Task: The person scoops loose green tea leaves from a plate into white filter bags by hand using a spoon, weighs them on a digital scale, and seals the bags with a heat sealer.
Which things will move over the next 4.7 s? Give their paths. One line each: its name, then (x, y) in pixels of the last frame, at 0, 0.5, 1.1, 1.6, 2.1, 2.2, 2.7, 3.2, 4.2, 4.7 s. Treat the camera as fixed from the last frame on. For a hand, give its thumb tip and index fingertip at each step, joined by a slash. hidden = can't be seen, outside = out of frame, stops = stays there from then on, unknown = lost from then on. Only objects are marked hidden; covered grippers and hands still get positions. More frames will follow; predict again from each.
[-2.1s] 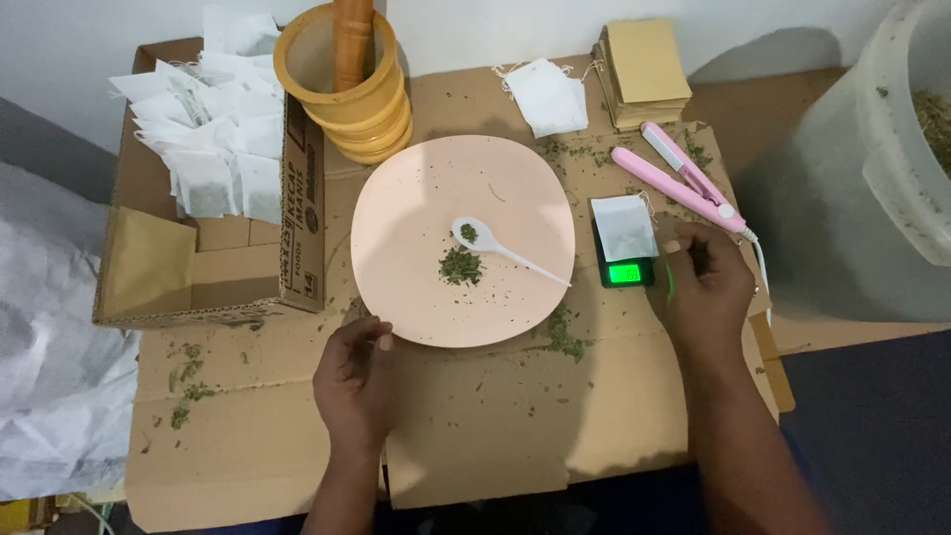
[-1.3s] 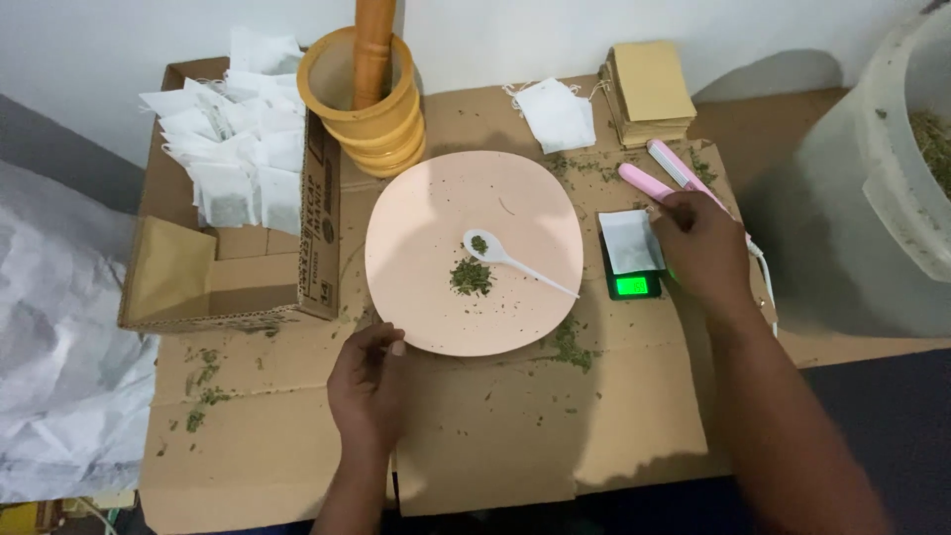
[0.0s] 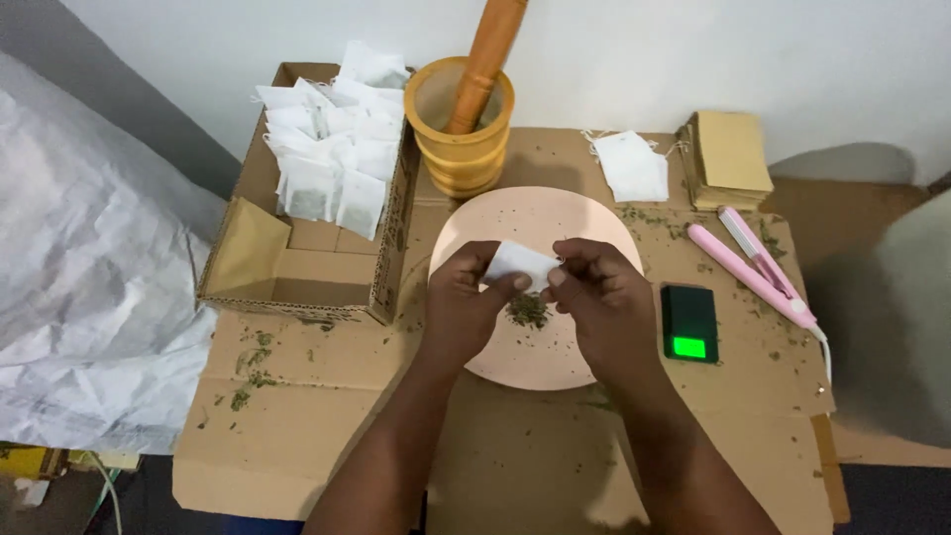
white filter bag with tea leaves: (522, 267) (496, 275) (497, 274) (505, 284) (505, 286) (510, 288) (521, 263) (527, 269) stops
white plastic spoon: (572, 301) (564, 297) (598, 286) (578, 281) (576, 278) (570, 274) (595, 255) stops
left hand: (523, 275)/(512, 250) (489, 270)/(485, 264) (489, 268)/(490, 264) (499, 282)/(501, 276) (499, 279)/(501, 277) (504, 281)/(509, 272) (505, 287)/(497, 244) (507, 288)/(498, 247) (511, 289)/(503, 256) (509, 288)/(504, 257)
right hand: (555, 274)/(558, 250) (578, 313)/(591, 304) (615, 306)/(621, 295) (605, 286)/(610, 278) (595, 282)/(598, 269) (598, 265)/(588, 261) (631, 249)/(620, 246) (625, 254)/(612, 254) (637, 248)/(623, 253) (645, 244)/(629, 248)

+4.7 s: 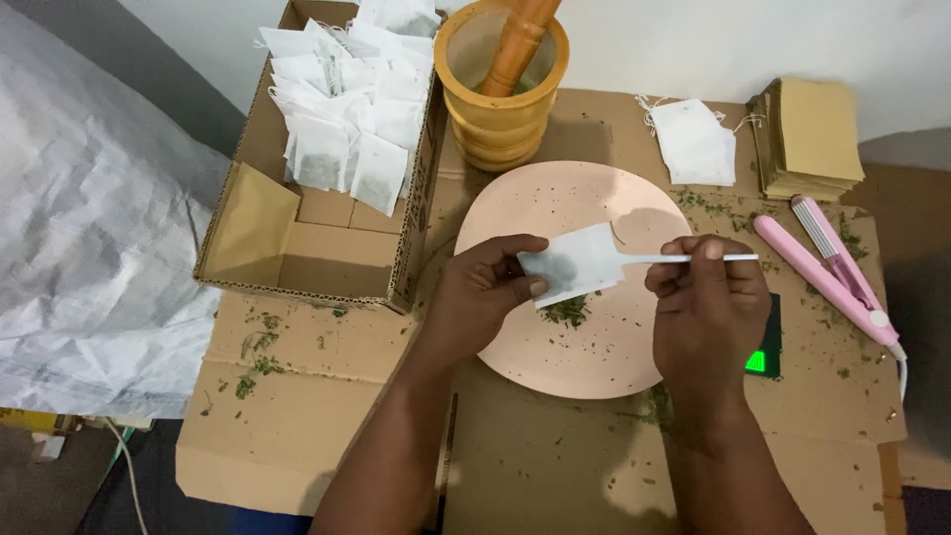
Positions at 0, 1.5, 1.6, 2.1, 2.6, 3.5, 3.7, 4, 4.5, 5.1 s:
white filter bag with tea leaves: (572, 263) (570, 262) (569, 262) (569, 260) (549, 246) (501, 217) (503, 216) (518, 229) (550, 268) (716, 288)
white plastic spoon: (648, 259) (643, 258) (643, 258) (649, 257) (684, 246) (630, 301) (619, 307) (613, 313) stops
left hand: (545, 284)/(540, 246) (541, 282)/(539, 245) (541, 282)/(537, 247) (542, 278)/(539, 246) (521, 262)/(513, 220) (505, 244)/(490, 195) (504, 247)/(483, 189) (512, 250)/(510, 226) (539, 260)/(543, 256) (528, 259)/(534, 245)
right hand: (717, 244)/(696, 248) (711, 242)/(693, 246) (706, 243)/(690, 248) (714, 242)/(697, 247) (756, 230)/(733, 244) (673, 300)/(675, 300) (686, 317)/(675, 315) (693, 344)/(688, 337) (577, 283)/(586, 256) (764, 275)/(754, 273)

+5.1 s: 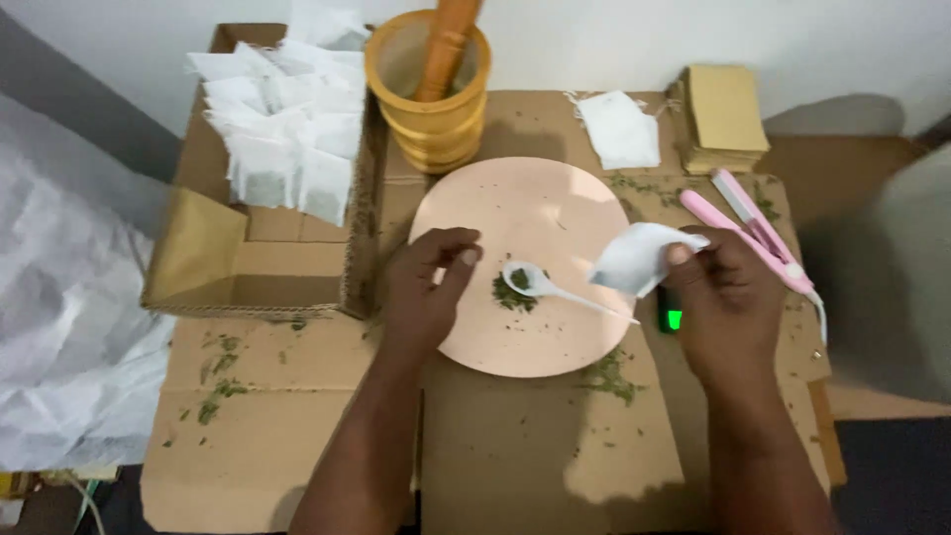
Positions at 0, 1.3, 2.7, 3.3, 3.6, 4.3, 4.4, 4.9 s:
white filter bag with tea leaves: (639, 257) (700, 277) stops
left hand: (471, 251)/(475, 238) (453, 327)/(456, 315) (442, 323)/(444, 313) (443, 325)/(445, 315) (442, 325)/(444, 315) (438, 326)/(442, 315) (439, 326)/(440, 313) (445, 322)/(448, 311)
right hand: (676, 241)/(670, 240) (722, 263)/(727, 251) (782, 262)/(770, 259) (781, 264)/(771, 259) (779, 262)/(769, 257) (742, 263)/(740, 247) (744, 260)/(743, 246) (745, 264)/(753, 245)

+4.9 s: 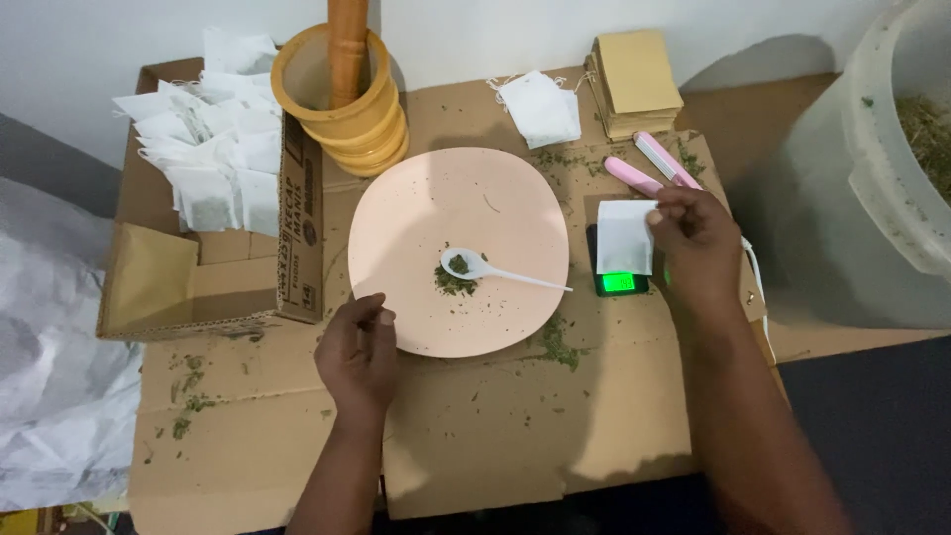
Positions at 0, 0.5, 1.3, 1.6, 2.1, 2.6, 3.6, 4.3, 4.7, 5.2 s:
white filter bag with tea leaves: (626, 236) (521, 303) (419, 307) (419, 308) (421, 309) (420, 309) (421, 307) (423, 310) (436, 323) (615, 225)
left hand: (379, 310)/(381, 300) (511, 331)/(481, 268) (410, 315)/(409, 308) (406, 318)/(408, 311) (409, 318)/(411, 314) (407, 321)/(409, 315) (410, 319)/(411, 315) (411, 322)/(414, 316) (426, 331)/(427, 327) (413, 322)/(414, 313)
right hand: (654, 216)/(659, 197) (557, 294)/(562, 271) (645, 254)/(609, 246) (647, 251)/(611, 245) (641, 254)/(612, 250) (642, 256)/(614, 235) (647, 278)/(641, 231) (604, 287)/(583, 273) (457, 334)/(461, 284) (635, 239)/(653, 193)

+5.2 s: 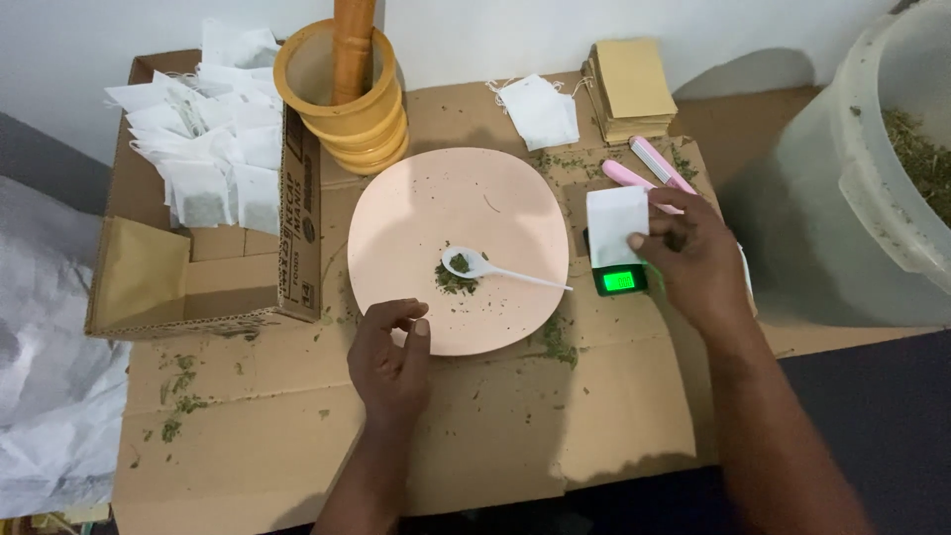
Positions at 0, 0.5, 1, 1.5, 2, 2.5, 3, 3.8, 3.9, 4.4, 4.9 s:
white filter bag with tea leaves: (618, 226) (617, 234) (620, 236) (620, 236) (620, 236) (620, 236) (620, 236) (622, 236) (630, 231) (507, 238) (396, 247)
left hand: (420, 320)/(421, 310) (420, 318)/(419, 309) (419, 318)/(420, 309) (419, 321)/(419, 310) (418, 319)/(418, 310) (417, 319)/(420, 312) (420, 320)/(423, 311) (418, 319)/(422, 312) (417, 319)/(420, 312) (458, 292)/(428, 245) (394, 246)/(381, 230)
right hand: (637, 240)/(654, 195) (645, 233)/(658, 204) (675, 231)/(673, 216) (678, 233)/(676, 217) (681, 235)/(677, 217) (680, 236)/(677, 217) (657, 234)/(658, 220) (657, 236)/(658, 217) (662, 233)/(658, 212) (549, 245)/(553, 236) (465, 266)/(472, 250)

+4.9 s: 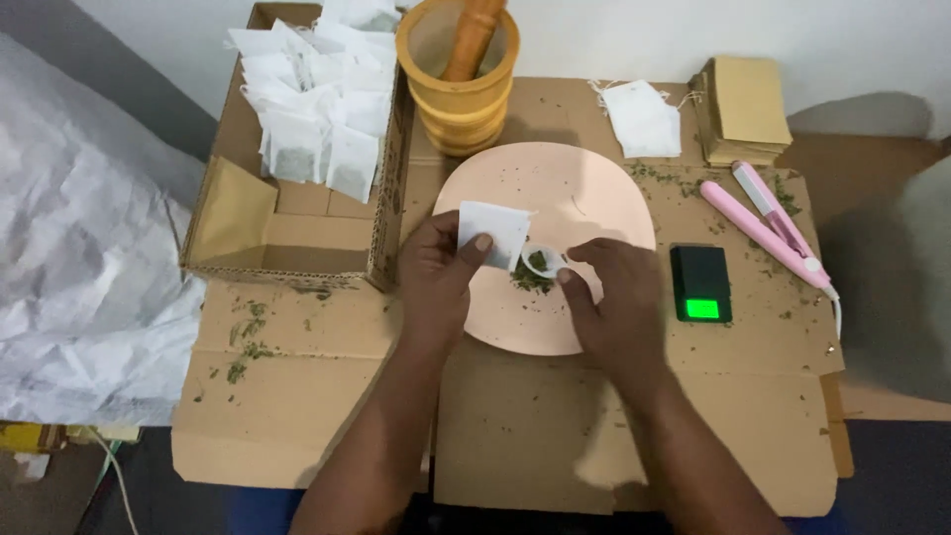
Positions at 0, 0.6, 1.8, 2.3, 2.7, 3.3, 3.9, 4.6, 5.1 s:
white filter bag with tea leaves: (492, 235) (495, 251) (506, 256) (526, 253) (531, 254) (532, 257) (526, 253) (515, 244) (499, 237)
white plastic spoon: (562, 266) (590, 268) (595, 251) (593, 254) (593, 254) (588, 259) (598, 255) (614, 246) (633, 244)
left hand: (491, 234)/(477, 215) (479, 244)/(482, 241) (496, 277)/(493, 218) (506, 273)/(498, 230) (505, 273)/(506, 243) (498, 269)/(503, 236) (495, 264)/(496, 229) (485, 258)/(483, 225) (469, 253)/(461, 221)
right hand: (562, 267)/(570, 252) (602, 274)/(596, 265) (612, 242)/(624, 276) (606, 252)/(623, 282) (595, 257)/(594, 247) (599, 255)/(584, 243) (606, 256)/(592, 243) (613, 252)/(613, 238) (629, 247)/(630, 235)

